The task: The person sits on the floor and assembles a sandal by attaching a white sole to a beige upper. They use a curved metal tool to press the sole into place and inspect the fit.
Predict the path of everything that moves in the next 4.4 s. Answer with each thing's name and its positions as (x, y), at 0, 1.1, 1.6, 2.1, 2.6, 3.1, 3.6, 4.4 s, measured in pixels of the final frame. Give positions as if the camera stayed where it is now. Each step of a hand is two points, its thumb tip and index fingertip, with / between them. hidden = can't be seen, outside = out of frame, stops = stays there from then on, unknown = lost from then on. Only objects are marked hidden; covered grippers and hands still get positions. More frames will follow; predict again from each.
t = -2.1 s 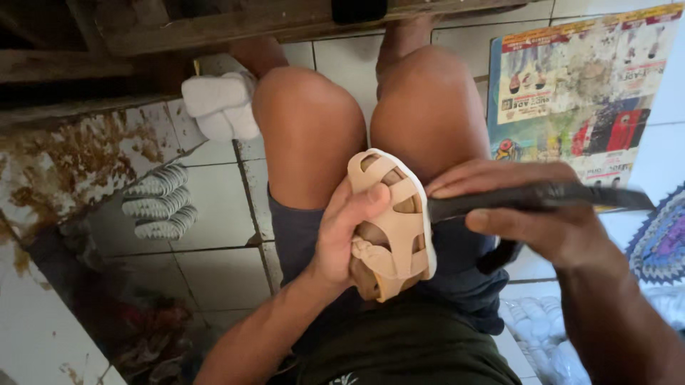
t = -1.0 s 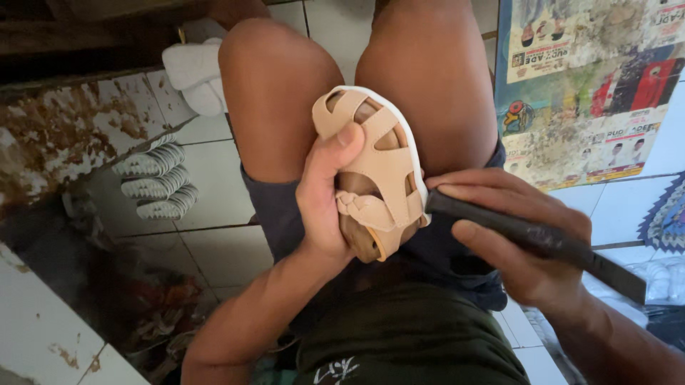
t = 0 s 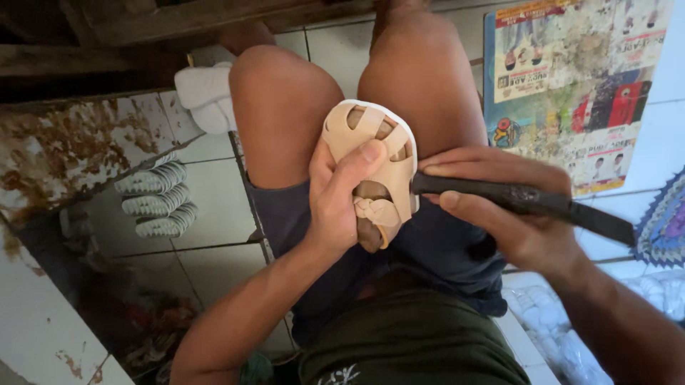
beige sandal with white sole on a last: (374, 173) (374, 174) (370, 170) (371, 179) (375, 183) (380, 181) (383, 190) (400, 185)
curved black metal hammer tool: (519, 200) (593, 204) (512, 205) (529, 168) (531, 151) (538, 136) (537, 132) (554, 107)
left hand: (370, 146)/(377, 124) (350, 136)/(375, 124) (360, 139)/(370, 119) (371, 154)/(375, 130) (382, 166)/(381, 146) (403, 180)/(393, 149) (403, 180)/(398, 150) (428, 207)/(410, 174)
right hand: (449, 198)/(437, 173) (546, 192)/(521, 164) (450, 200)/(436, 174) (459, 184)/(437, 160) (475, 177)/(442, 152) (472, 168)/(446, 145) (482, 165)/(446, 143) (479, 169)/(449, 154)

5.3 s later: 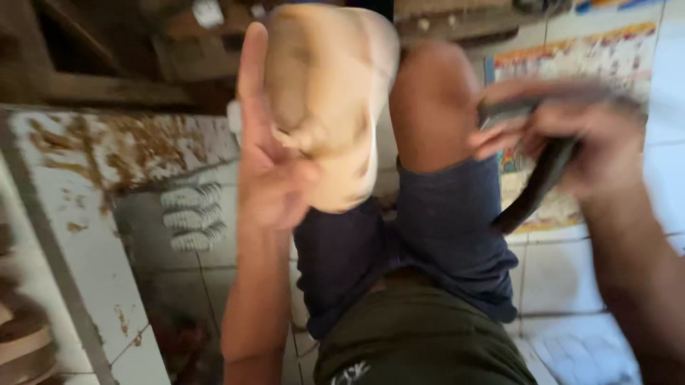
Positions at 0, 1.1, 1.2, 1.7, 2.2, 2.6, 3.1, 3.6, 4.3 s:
beige sandal with white sole on a last: (330, 105) (366, 112) (344, 106) (345, 175) (425, 238) (452, 199) (389, 166) (379, 153) (384, 160)
curved black metal hammer tool: (562, 120) (642, 243) (672, 281) (683, 291) outside (638, 271) (531, 192) (510, 172) (503, 147)
left hand: (327, 167)/(267, 49) (395, 149)/(364, 108) (409, 158)/(409, 139) (450, 220)/(454, 216) (468, 271)/(335, 167) (488, 234)/(437, 145) (364, 152)/(373, 110) (366, 155)/(378, 105) (372, 157)/(391, 114)
right hand: (533, 114)/(483, 99) (580, 247)/(536, 183) (586, 279)/(553, 204) (577, 288)/(552, 227) (577, 273)/(552, 215) (530, 246)/(517, 197) (481, 191)/(461, 176) (453, 185)/(436, 166) (451, 165)/(430, 146)

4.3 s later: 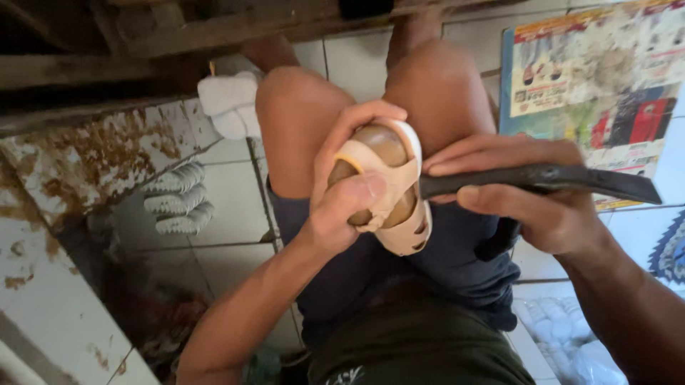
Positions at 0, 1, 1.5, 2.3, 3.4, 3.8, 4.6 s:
beige sandal with white sole on a last: (383, 185) (387, 188) (404, 204) (452, 202) (460, 244) (398, 100) (431, 135)
curved black metal hammer tool: (532, 182) (547, 164) (588, 114) outside stops
left hand: (369, 187)/(392, 122) (386, 200)/(394, 137) (421, 259)/(400, 141) (495, 270)/(463, 144) (421, 292)/(413, 138) (415, 127)/(404, 52) (428, 194)/(421, 82)
right hand: (464, 192)/(440, 169) (461, 187)/(445, 161) (554, 105)/(551, 85) (445, 245)/(494, 195) (429, 284)/(478, 254) (432, 148)/(475, 23) (428, 164)/(418, 80)

